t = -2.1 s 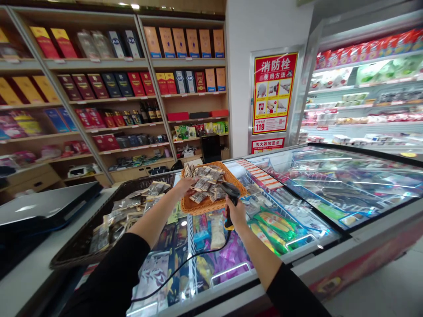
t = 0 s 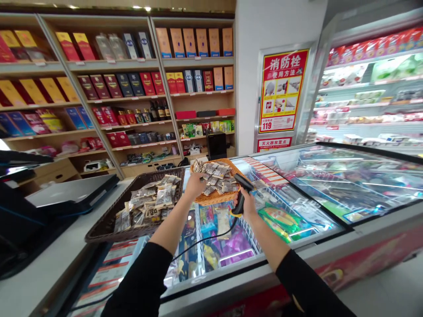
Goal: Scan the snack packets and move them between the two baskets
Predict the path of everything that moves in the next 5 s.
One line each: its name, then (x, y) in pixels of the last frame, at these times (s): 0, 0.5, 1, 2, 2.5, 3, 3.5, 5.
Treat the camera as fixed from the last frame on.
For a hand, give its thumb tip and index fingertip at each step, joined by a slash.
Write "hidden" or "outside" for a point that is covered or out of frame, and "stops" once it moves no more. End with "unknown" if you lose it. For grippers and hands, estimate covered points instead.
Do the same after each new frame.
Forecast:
black corded barcode scanner: (242, 190) (254, 192) (250, 188) (206, 202) (211, 203) (221, 196) (244, 187) (217, 200)
clear snack packet: hidden (227, 175) (215, 177) (189, 181) (173, 181) (160, 191) hidden hidden
clear snack packet: hidden hidden hidden hidden hidden hidden (217, 178) (199, 183)
left hand: (206, 183)/(208, 178) (230, 189)/(227, 181) unknown
right hand: (239, 189)/(237, 190) (257, 185)/(253, 193) (248, 186)/(247, 190) (200, 207)/(204, 212) (206, 203)/(207, 206) (219, 193)/(219, 195) (243, 185)/(242, 188) (213, 206)/(216, 211)

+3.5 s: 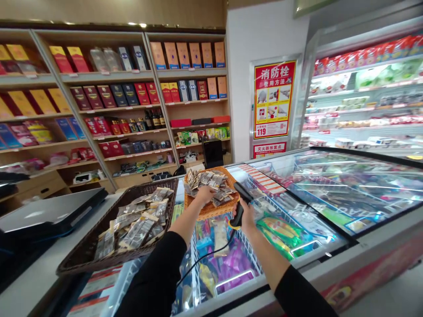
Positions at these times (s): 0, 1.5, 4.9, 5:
black corded barcode scanner: (241, 199) (212, 216) stops
clear snack packet: (213, 189) (193, 196) hidden hidden
left hand: (215, 195)/(215, 196) (190, 190)/(187, 190) unknown
right hand: (240, 198)/(239, 201) (207, 222)/(212, 228) stops

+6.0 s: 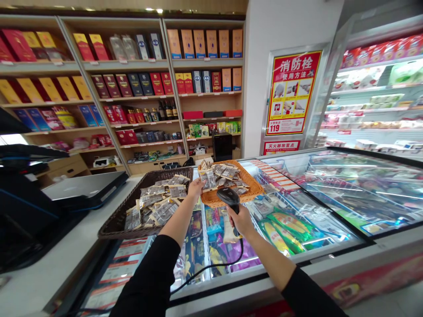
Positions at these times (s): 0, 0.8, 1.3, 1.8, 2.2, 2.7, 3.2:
black corded barcode scanner: (231, 202) (235, 201) (247, 197) (253, 193) (252, 192) (225, 203) (229, 202)
clear snack packet: (208, 179) (197, 172) (163, 186) hidden hidden hidden hidden
clear snack packet: hidden hidden hidden (234, 182) (220, 182) (201, 181) (199, 176)
left hand: (208, 180)/(206, 179) (194, 173)/(191, 166) (165, 189)/(163, 179) (237, 189)/(235, 191) unknown
right hand: (226, 206)/(230, 216) (230, 203)/(233, 211) (242, 195)/(244, 205) (248, 191)/(250, 199) (246, 191)/(248, 199) (222, 211)/(226, 217) (226, 207)/(227, 212)

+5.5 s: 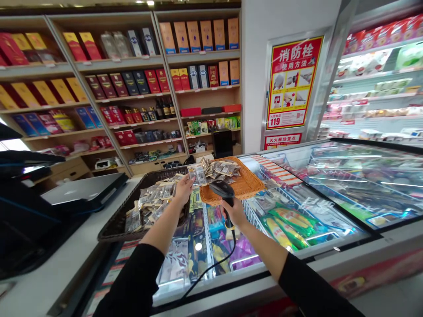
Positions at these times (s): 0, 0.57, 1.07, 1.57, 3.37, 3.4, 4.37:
black corded barcode scanner: (225, 194) (217, 198) (219, 198) (233, 198) (227, 195) (224, 196) (221, 200)
clear snack packet: (198, 174) (199, 177) (199, 176) (169, 189) hidden hidden hidden
left hand: (198, 179)/(195, 174) (199, 179)/(197, 173) (198, 178)/(196, 173) (171, 190)/(175, 184) (202, 178)/(201, 180) (202, 178)/(201, 180) unknown
right hand: (221, 200)/(221, 203) (213, 206)/(216, 210) (215, 204)/(218, 209) (229, 199)/(229, 201) (224, 201)/(224, 203) (221, 203)/(221, 205) (218, 208)/(221, 210)

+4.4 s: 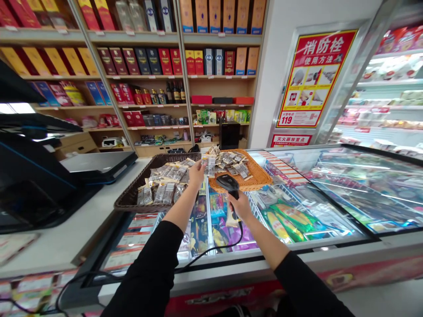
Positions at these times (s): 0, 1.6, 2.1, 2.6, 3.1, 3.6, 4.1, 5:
black corded barcode scanner: (230, 187) (265, 180) (265, 180) (255, 184) (231, 188) (231, 190) (225, 179) (267, 181)
clear snack packet: hidden (242, 167) (229, 164) (226, 164) (210, 166) (210, 168) hidden hidden
right hand: (227, 193)/(228, 196) (263, 177)/(262, 182) (262, 177)/(263, 184) (251, 182)/(252, 188) (227, 197)/(229, 202) (228, 196)/(229, 201) (220, 181)/(221, 184) (264, 177)/(262, 182)

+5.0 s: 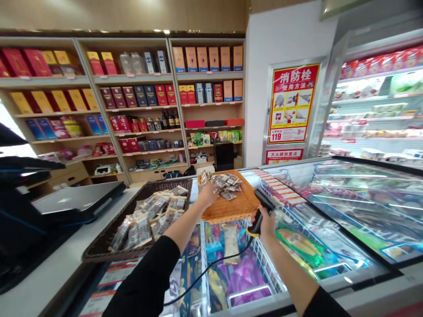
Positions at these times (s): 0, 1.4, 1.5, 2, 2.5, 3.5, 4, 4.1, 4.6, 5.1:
black corded barcode scanner: (262, 207) (227, 222) (225, 222) (226, 224) (233, 221) (260, 205) (248, 211) (239, 213) (226, 220) (227, 219)
clear snack packet: (216, 188) (201, 192) (200, 192) (192, 190) (170, 197) hidden hidden hidden hidden hidden
clear snack packet: hidden hidden hidden hidden hidden (218, 182) (206, 188) stops
left hand: (217, 192)/(221, 188) (201, 191)/(197, 189) (201, 191)/(197, 189) (189, 189)/(186, 181) (178, 203)/(177, 196) (226, 195)/(222, 186) unknown
right hand: (258, 204)/(257, 208) (223, 231)/(224, 236) (222, 232)/(224, 237) (223, 232)/(225, 236) (230, 225)/(230, 228) (257, 201)/(255, 206) (243, 210)/(244, 216) (235, 215)/(236, 220) (223, 230)/(227, 236) (224, 228)/(227, 234)

